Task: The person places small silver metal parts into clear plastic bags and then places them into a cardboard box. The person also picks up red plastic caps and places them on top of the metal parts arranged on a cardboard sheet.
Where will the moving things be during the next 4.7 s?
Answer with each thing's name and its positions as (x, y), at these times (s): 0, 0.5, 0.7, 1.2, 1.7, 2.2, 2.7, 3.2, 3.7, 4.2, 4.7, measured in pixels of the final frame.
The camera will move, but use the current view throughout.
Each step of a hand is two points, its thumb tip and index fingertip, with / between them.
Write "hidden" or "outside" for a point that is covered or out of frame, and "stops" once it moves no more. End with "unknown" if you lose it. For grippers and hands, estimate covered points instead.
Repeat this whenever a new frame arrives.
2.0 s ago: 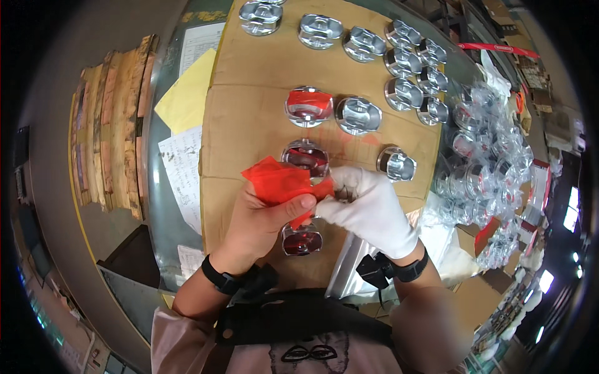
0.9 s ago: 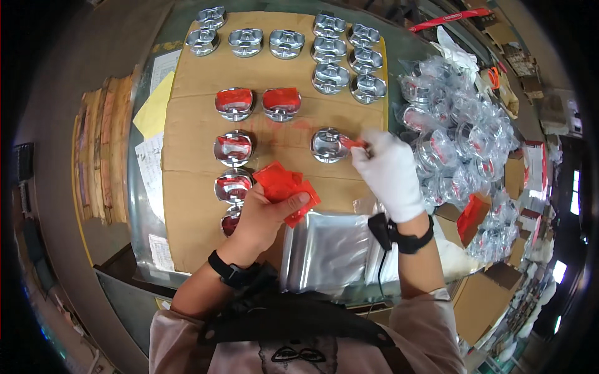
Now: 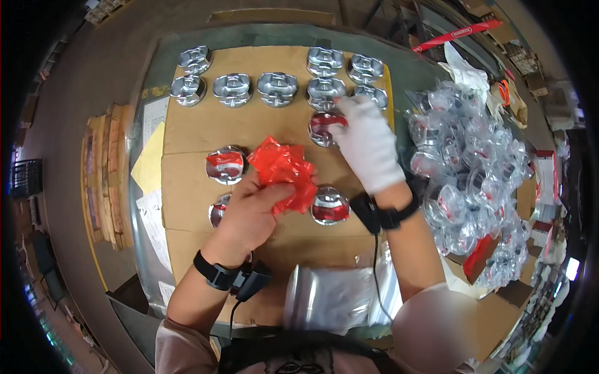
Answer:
bunch of red plastic packets: (283, 172) (288, 166) (304, 170) (292, 162) (285, 154) (275, 151) (201, 161) (178, 164) (165, 166) (159, 164) (170, 158)
red plastic packet: hidden hidden hidden (344, 160) (372, 95) stops
red plastic packet: hidden hidden hidden hidden (324, 159) (326, 86) stops
red plastic packet: hidden hidden hidden hidden hidden hidden hidden (209, 156) (226, 88) (229, 86) (231, 85)
left hand: (292, 174)/(297, 158) (306, 173)/(304, 159) (304, 175)/(312, 152) (315, 169)/(311, 154) (303, 164)/(304, 148) (277, 151)/(285, 132) (217, 156)/(224, 146) (185, 164)/(192, 151) (157, 165)/(172, 148) (157, 156)/(167, 146) (167, 155)/(174, 138)
right hand: (337, 122)/(343, 110) (393, 130)/(394, 127) (383, 133)/(383, 128) (357, 155)/(361, 144) (328, 152)/(334, 132) (331, 88)/(335, 79) (295, 90)/(298, 88) (199, 180)/(216, 154) (229, 81)/(234, 71) (190, 103)/(195, 101) (165, 141)/(175, 131)

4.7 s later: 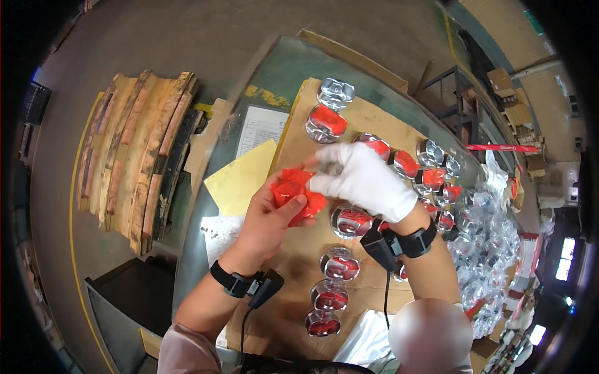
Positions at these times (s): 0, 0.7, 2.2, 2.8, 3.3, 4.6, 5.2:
bunch of red plastic packets: (298, 194) (293, 190) (302, 260) (387, 356) hidden hidden hidden
silver metal piston: (323, 324) (323, 324) (323, 324) (323, 324) (323, 324) (323, 324) (313, 339)
clear plastic bag: hidden hidden hidden hidden hidden outside (309, 337)
left hand: (301, 192)/(304, 173) (298, 187)/(296, 174) (300, 264)/(308, 241) (393, 354)/(394, 348) (430, 324)/(419, 319) outside (297, 315)/(304, 316)
right hand: (315, 179)/(316, 169) (336, 140)/(340, 132) (482, 190)/(484, 179) (436, 364)/(435, 361) (434, 366)/(434, 363) (352, 355)/(347, 356) (308, 343)/(320, 330)

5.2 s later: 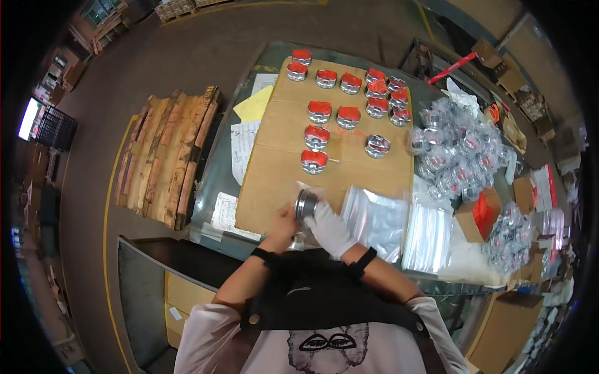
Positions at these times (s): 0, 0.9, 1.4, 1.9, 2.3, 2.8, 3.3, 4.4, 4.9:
silver metal piston: (307, 205) (287, 218) (339, 227) (493, 268) (495, 264) stops
silver metal piston: (314, 162) (314, 162) (314, 162) (314, 162) (314, 162) (314, 162) (314, 165) (292, 195) (273, 210)
clear plastic bag: (304, 208) (288, 216) (341, 225) (493, 268) (495, 264) stops
clear plastic bag: hidden hidden hidden (370, 221) (374, 222) (343, 205) (252, 161) (293, 197) (273, 211)
left hand: (299, 206)/(306, 210) (283, 231)/(282, 225) (260, 198)/(258, 184) (373, 221)/(358, 208) (370, 227)/(364, 221) (335, 218)/(332, 209) (250, 183)/(248, 178) (299, 202)/(296, 198) (258, 204)/(259, 200)
right hand: (305, 218)/(316, 207) (303, 230)/(294, 220) (332, 229)/(329, 221) (488, 266)/(490, 264) (401, 221)/(400, 217) (337, 212)/(338, 216) (312, 165)/(318, 162) (289, 205)/(288, 199) (280, 212)/(281, 209)

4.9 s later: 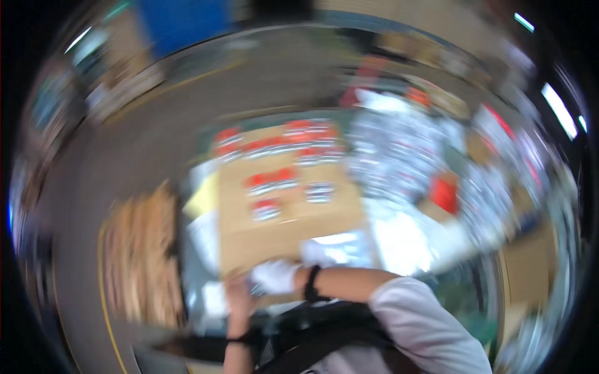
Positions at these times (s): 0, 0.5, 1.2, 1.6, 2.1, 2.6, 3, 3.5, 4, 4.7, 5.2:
red plastic packet: (321, 191) (321, 191) (321, 191) (321, 191) (312, 199) (273, 267) hidden hidden hidden hidden hidden
silver metal piston: (256, 283) (485, 211) hidden hidden hidden hidden hidden hidden hidden hidden hidden
silver metal piston: (319, 193) (319, 193) (319, 193) (319, 193) (311, 202) (270, 272) (274, 272) (270, 270) (477, 210) hidden hidden
clear plastic bag: (256, 283) (484, 211) hidden hidden hidden hidden hidden hidden hidden hidden hidden
clear plastic bag: hidden (335, 262) (334, 257) (301, 258) (253, 261) (268, 267) (275, 268) (269, 270) (474, 211) hidden hidden
clear plastic bag: hidden hidden hidden hidden hidden hidden hidden hidden (346, 259) (340, 256) (198, 260)
left hand: (241, 282)/(241, 278) (357, 259)/(352, 257) (322, 258)/(321, 256) (286, 271)/(286, 264) (260, 265)/(260, 262) (283, 276)/(281, 267) (264, 277)/(264, 268) (270, 290)/(263, 281) (338, 267)/(332, 262) (343, 260)/(343, 257) (201, 277)/(204, 271)
right hand: (262, 283)/(262, 280) (484, 215)/(483, 214) (355, 252)/(355, 251) (309, 253)/(309, 246) (317, 207)/(320, 207) (276, 277)/(277, 275) (281, 273)/(280, 259) (275, 277)/(273, 275) (469, 215)/(468, 211) (360, 252)/(358, 248) (268, 211)/(274, 212)

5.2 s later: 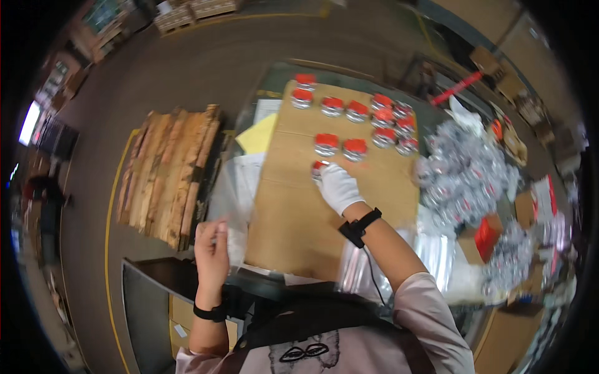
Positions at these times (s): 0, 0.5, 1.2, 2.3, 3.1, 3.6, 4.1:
silver metal piston: (321, 171) (316, 226) (308, 230) (516, 275) hidden hidden hidden
silver metal piston: (355, 150) (355, 150) (355, 150) (355, 150) (355, 150) (352, 152) (310, 237)
clear plastic bag: (229, 206) (322, 227) (313, 223) (511, 272) hidden hidden hidden
clear plastic bag: hidden hidden hidden (408, 268) (368, 242) (246, 172) (306, 228)
left hand: (228, 228)/(233, 221) (310, 226)/(311, 224) (308, 242)/(307, 238) (373, 260)/(366, 252) (352, 244)/(353, 240) (225, 202)/(229, 200) (295, 229)/(300, 228)
right hand: (323, 177)/(328, 180) (319, 239)/(321, 225) (316, 241)/(317, 229) (511, 272)/(510, 272) (385, 247)/(382, 244) (348, 158)/(351, 158) (311, 249)/(316, 245)

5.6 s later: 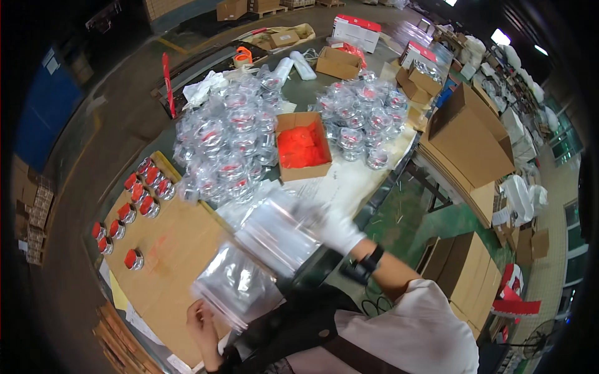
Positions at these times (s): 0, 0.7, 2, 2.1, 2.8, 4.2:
red plastic packet: (147, 204) (147, 204) (181, 319) (180, 318) hidden hidden
silver metal piston: (150, 207) (150, 207) (185, 323) (186, 321) (181, 324) hidden
clear plastic bag: (234, 285) (220, 285) (173, 322) (173, 326) (189, 314) hidden
left hand: (204, 305)/(201, 301) (209, 303)/(205, 302) (181, 323)/(179, 318) (180, 324)/(177, 318) (203, 328)/(197, 325) (233, 285)/(231, 287)
right hand: (307, 225)/(301, 216) (218, 290)/(218, 283) (197, 325)/(196, 318) (199, 326)/(198, 319) (191, 327)/(184, 319) (262, 252)/(258, 237)

